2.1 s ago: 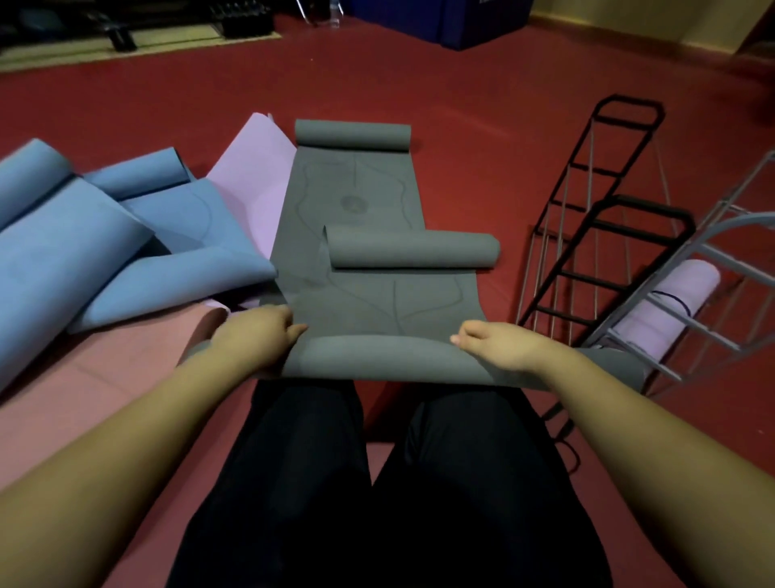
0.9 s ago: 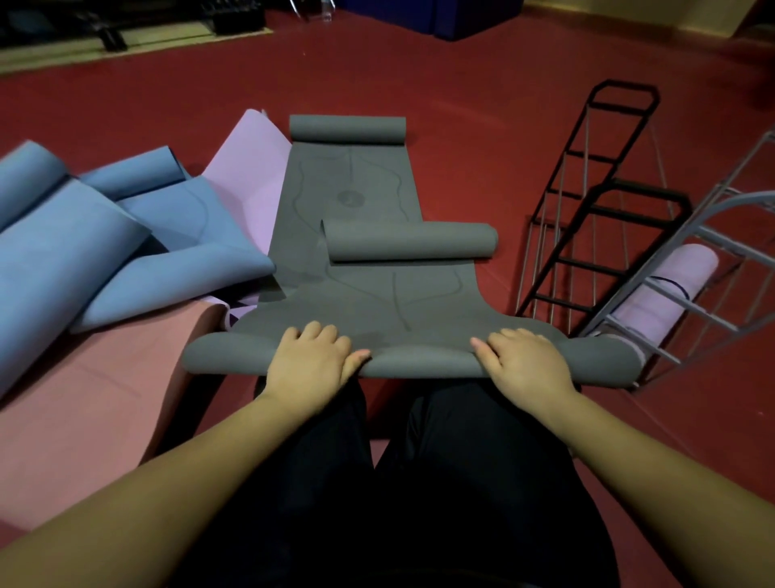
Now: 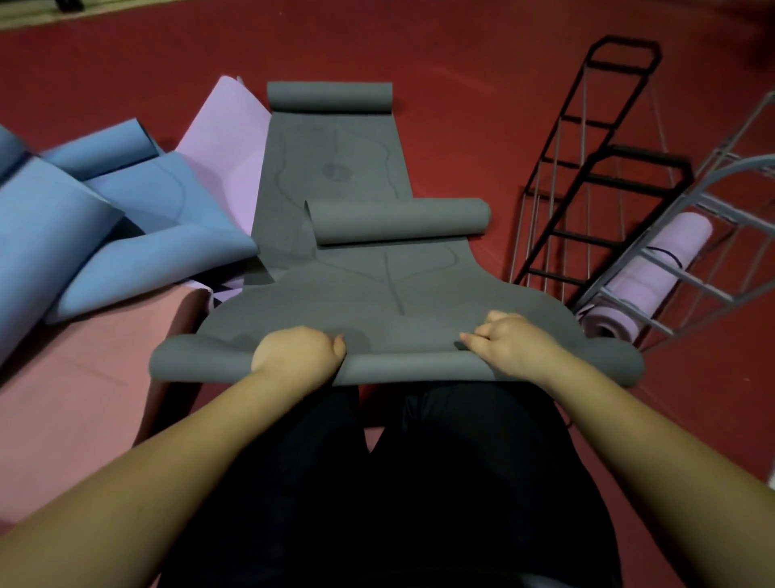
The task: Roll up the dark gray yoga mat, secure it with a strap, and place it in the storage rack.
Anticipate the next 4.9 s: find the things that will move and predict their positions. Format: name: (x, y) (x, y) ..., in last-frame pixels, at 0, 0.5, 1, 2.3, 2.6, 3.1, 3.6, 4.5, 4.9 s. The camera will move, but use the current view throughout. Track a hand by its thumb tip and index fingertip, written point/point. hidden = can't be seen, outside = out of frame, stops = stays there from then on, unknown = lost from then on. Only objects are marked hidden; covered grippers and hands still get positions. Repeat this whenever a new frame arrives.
left hand: (337, 332)/(315, 346) (338, 318)/(320, 328) (345, 383)/(303, 366) (330, 308)/(314, 324) (329, 318)/(313, 329) (341, 304)/(311, 318) (327, 308)/(304, 336) (331, 286)/(304, 305) (334, 307)/(308, 335)
right hand: (459, 334)/(468, 352) (450, 324)/(486, 341) (451, 319)/(483, 334) (466, 312)/(483, 327) (459, 323)/(470, 332) (453, 317)/(479, 332) (465, 284)/(493, 318) (462, 294)/(478, 307) (454, 292)/(468, 313)

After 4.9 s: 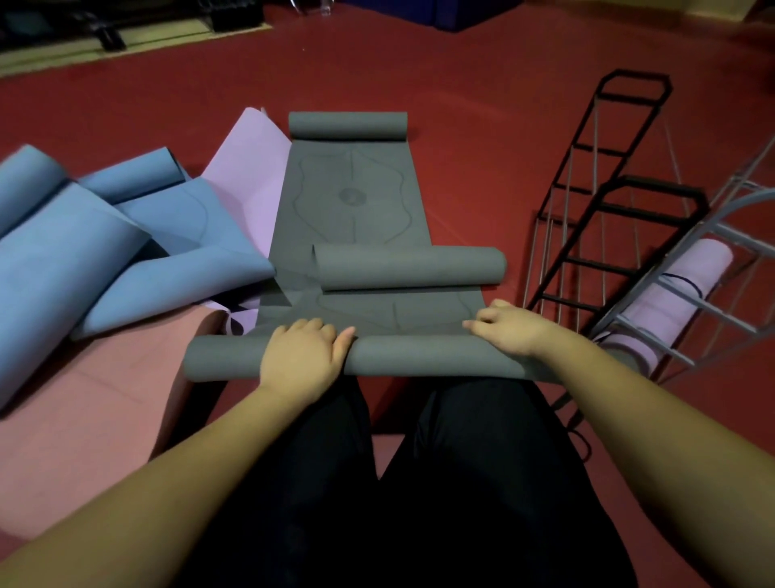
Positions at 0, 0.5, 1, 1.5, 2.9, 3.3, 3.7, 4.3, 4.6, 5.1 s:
dark gray yoga mat: (407, 344) (408, 329) (400, 349) (405, 344) (404, 355) (404, 344) (405, 335) (403, 355) (403, 349) (402, 337)
left hand: (346, 334)/(321, 360) (349, 291)/(320, 311) (334, 319)/(322, 325) (337, 338)/(312, 358) (340, 308)/(318, 328) (342, 324)/(312, 351) (349, 299)/(323, 317) (351, 320)/(322, 338) (352, 336)/(322, 353) (360, 300)/(336, 317)
right hand: (465, 320)/(479, 342) (480, 306)/(495, 324) (464, 327)/(480, 340) (461, 323)/(467, 340) (470, 331)/(477, 346) (462, 306)/(484, 332) (465, 322)/(489, 331) (458, 324)/(476, 339) (451, 320)/(469, 334) (462, 316)/(477, 328)

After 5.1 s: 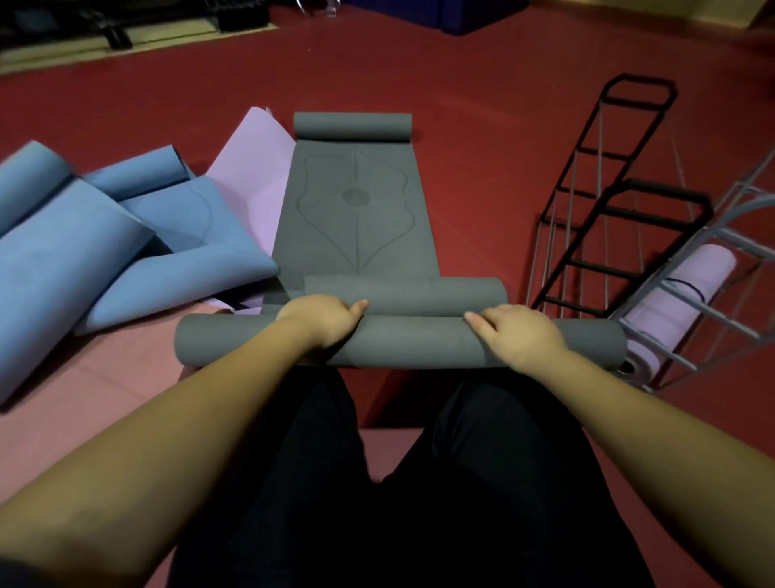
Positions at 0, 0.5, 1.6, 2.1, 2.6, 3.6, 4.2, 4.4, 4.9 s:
dark gray yoga mat: (406, 336) (406, 336) (404, 354) (406, 342) (403, 332) (403, 351) (398, 334) stops
left hand: (365, 298)/(340, 315) (356, 326)/(325, 342) (341, 306)/(325, 325) (345, 318)/(321, 344) (352, 287)/(326, 308) (350, 337)/(324, 349) (358, 295)/(334, 303) (362, 294)/(337, 306) (362, 306)/(331, 318)
right hand: (467, 315)/(481, 328) (470, 320)/(491, 337) (467, 322)/(480, 329) (469, 287)/(475, 313) (462, 310)/(487, 326) (450, 315)/(466, 318) (453, 317)/(471, 318) (452, 315)/(474, 319) (449, 296)/(470, 310)

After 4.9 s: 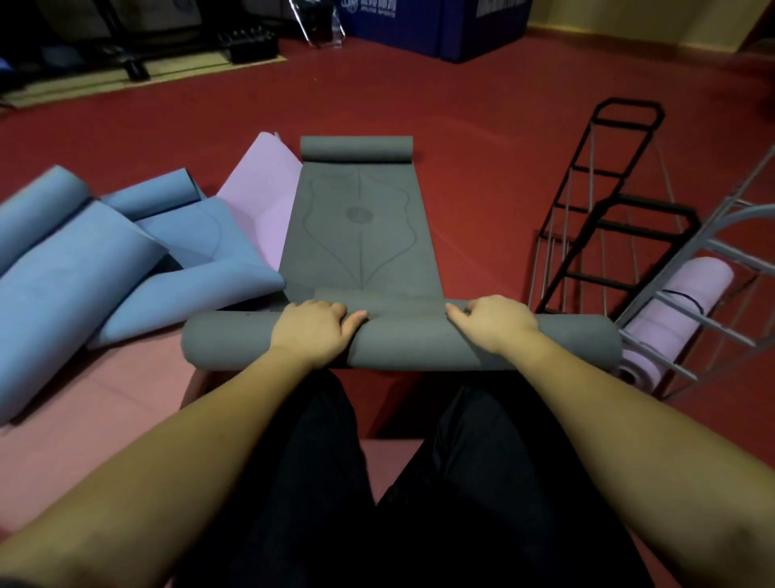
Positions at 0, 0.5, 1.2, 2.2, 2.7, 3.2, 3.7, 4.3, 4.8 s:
dark gray yoga mat: (402, 339) (406, 367) (404, 351) (408, 367) (403, 355) (403, 348) (407, 342) (408, 357) (405, 351)
left hand: (365, 313)/(336, 326) (364, 322)/(334, 339) (358, 285)/(340, 304) (355, 321)/(323, 345) (365, 312)/(347, 309) (344, 294)/(328, 315) (351, 302)/(328, 323) (359, 310)/(338, 307) (350, 287)/(331, 303)
right hand: (447, 303)/(468, 318) (453, 326)/(470, 336) (450, 324)/(476, 333) (450, 320)/(463, 333) (457, 328)/(479, 337) (450, 318)/(475, 330) (446, 297)/(472, 312) (457, 298)/(478, 322) (453, 322)/(471, 331)

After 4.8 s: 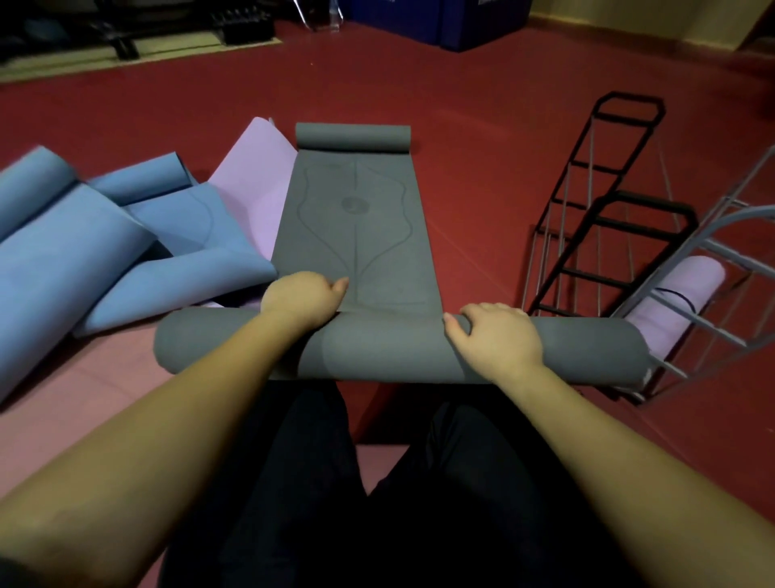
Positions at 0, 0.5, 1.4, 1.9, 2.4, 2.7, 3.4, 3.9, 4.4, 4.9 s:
dark gray yoga mat: (400, 347) (401, 341) (398, 355) (399, 343) (402, 338) (404, 362) (393, 350) (395, 342) (401, 343) (401, 363)
left hand: (345, 280)/(325, 296) (350, 308)/(318, 319) (362, 308)/(343, 302) (352, 309)/(319, 323) (351, 293)/(322, 312) (344, 306)/(312, 330) (356, 315)/(343, 319) (348, 309)/(315, 327) (348, 299)/(316, 320) (345, 311)/(312, 337)
right hand: (449, 318)/(467, 327) (440, 296)/(459, 312) (447, 320)/(473, 332) (435, 301)/(460, 317) (433, 288)/(459, 304) (431, 311)/(448, 316) (436, 320)/(460, 323) (431, 299)/(454, 318) (430, 290)/(458, 307) (432, 309)/(449, 317)

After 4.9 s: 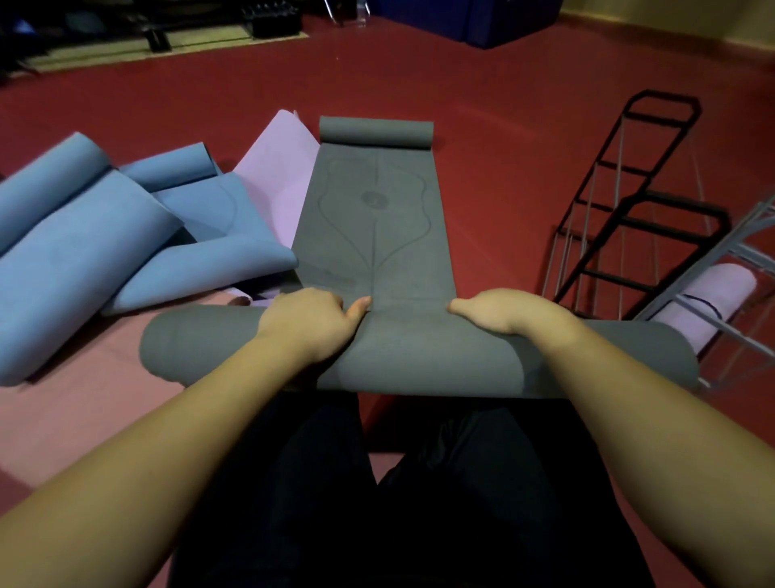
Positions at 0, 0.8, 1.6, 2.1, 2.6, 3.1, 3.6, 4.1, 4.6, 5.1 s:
dark gray yoga mat: (418, 352) (408, 329) (421, 327) (421, 327) (416, 347) (411, 335) (410, 330) (421, 323) (418, 350) (416, 333)
left hand: (366, 297)/(331, 322) (365, 262)/(344, 279) (339, 362)/(357, 293) (346, 359)/(366, 287) (341, 388)/(363, 304) (381, 285)/(365, 291) (379, 290)/(347, 291) (361, 365)/(373, 284) (356, 399)/(361, 310) (393, 288)/(374, 294)
right hand: (451, 300)/(467, 310) (478, 298)/(493, 305) (485, 265)/(499, 287) (464, 284)/(491, 305) (462, 295)/(479, 310) (462, 289)/(487, 307) (454, 288)/(482, 311) (455, 274)/(485, 293) (451, 299)/(466, 313) (453, 299)/(474, 308)

